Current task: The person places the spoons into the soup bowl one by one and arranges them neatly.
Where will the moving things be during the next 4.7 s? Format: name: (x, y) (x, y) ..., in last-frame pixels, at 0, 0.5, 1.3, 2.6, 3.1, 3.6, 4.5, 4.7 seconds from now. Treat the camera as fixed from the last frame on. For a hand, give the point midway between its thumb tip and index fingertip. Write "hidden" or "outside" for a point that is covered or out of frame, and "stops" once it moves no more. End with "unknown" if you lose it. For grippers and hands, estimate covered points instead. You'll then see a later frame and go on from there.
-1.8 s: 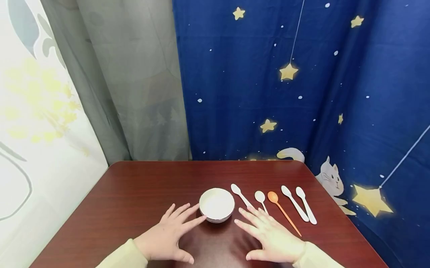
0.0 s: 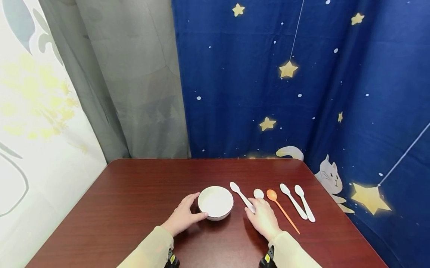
right hand: (244, 205) (243, 202) (242, 203) (238, 206) (241, 202) (250, 197) (255, 191) (255, 191)

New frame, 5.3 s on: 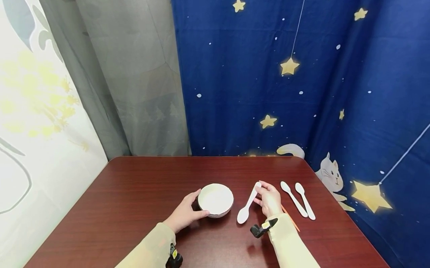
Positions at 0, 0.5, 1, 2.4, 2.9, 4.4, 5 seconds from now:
pale pink plastic spoon: (249, 203) (247, 190) (233, 181) (215, 192) stops
right hand: (253, 185) (250, 172) (234, 164) (209, 173) (208, 175) (234, 175) (256, 182)

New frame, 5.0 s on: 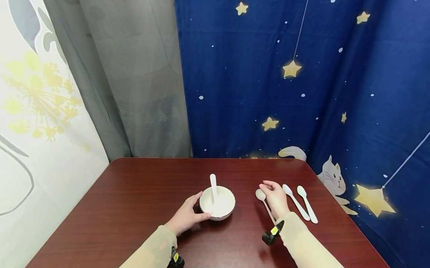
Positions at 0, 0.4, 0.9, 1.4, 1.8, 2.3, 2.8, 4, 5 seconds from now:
cream long-handled spoon: (269, 211) (269, 211) (269, 211) (269, 211) (276, 220) (273, 219) (272, 219) (270, 215) (273, 211)
right hand: (258, 184) (265, 193) (266, 205) (265, 209) (265, 212) (265, 212) (264, 215) (262, 214) (269, 206)

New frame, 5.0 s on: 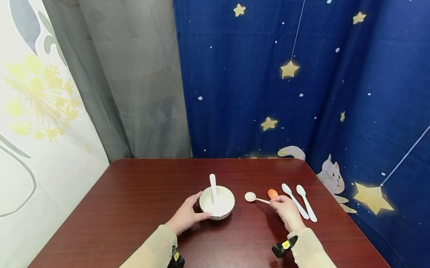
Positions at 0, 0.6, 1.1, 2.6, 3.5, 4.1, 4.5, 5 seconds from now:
cream long-handled spoon: (267, 203) (264, 197) (264, 194) (263, 193) (243, 181) (228, 187) (223, 190) (220, 190)
right hand: (268, 205) (267, 198) (271, 193) (270, 183) (246, 170) (228, 173) (221, 176) (216, 178)

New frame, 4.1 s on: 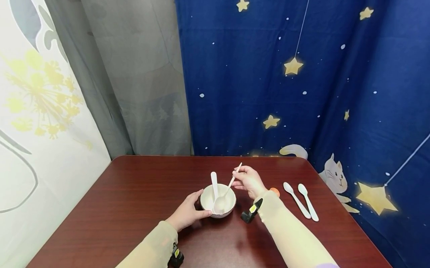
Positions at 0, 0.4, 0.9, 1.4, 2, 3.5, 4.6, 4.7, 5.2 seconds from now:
cream long-handled spoon: (229, 186) (225, 188) (221, 189) stops
right hand: (230, 172) (223, 174) (217, 176) (214, 178) (213, 181) (249, 182) (284, 200) (284, 202) (284, 206)

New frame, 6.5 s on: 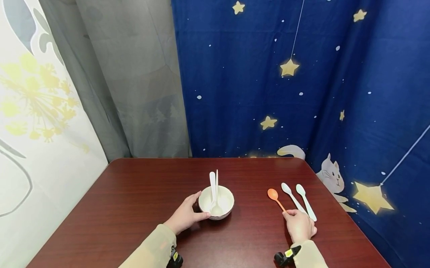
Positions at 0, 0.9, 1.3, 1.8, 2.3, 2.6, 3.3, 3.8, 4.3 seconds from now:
orange long-handled spoon: (285, 211) (281, 209) (276, 209) (275, 204) (275, 199) (273, 200) (274, 199) (275, 199) (273, 195)
right hand: (282, 213) (279, 213) (275, 212) (279, 207) (281, 200) (281, 199) (285, 197) (286, 196) (283, 188)

